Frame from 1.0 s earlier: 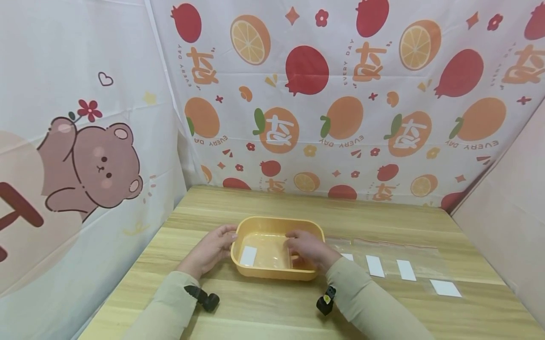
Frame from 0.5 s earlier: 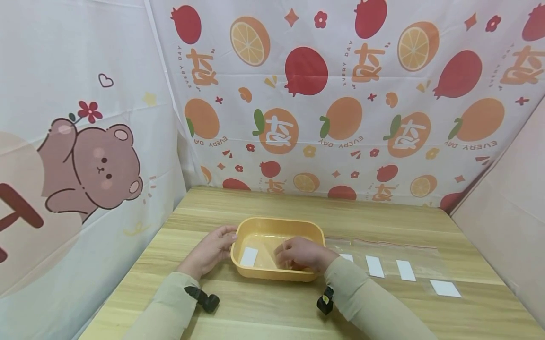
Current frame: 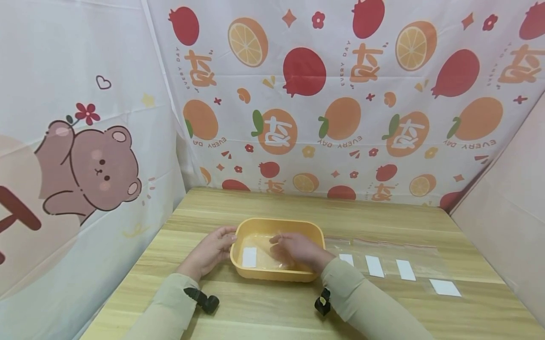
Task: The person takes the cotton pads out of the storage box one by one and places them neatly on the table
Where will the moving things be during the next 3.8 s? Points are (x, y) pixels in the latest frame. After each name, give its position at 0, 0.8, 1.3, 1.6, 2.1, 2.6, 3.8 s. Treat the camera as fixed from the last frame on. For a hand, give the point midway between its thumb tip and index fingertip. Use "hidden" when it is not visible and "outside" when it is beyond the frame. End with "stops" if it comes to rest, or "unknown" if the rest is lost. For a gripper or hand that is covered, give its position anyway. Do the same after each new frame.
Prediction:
white cotton pad in clear plastic bag: (257, 256) (269, 251) (291, 243) (313, 238) (355, 244) (407, 260) hidden
right hand: (259, 243) (273, 231) (296, 223) (320, 216) (353, 214) (391, 227) unknown

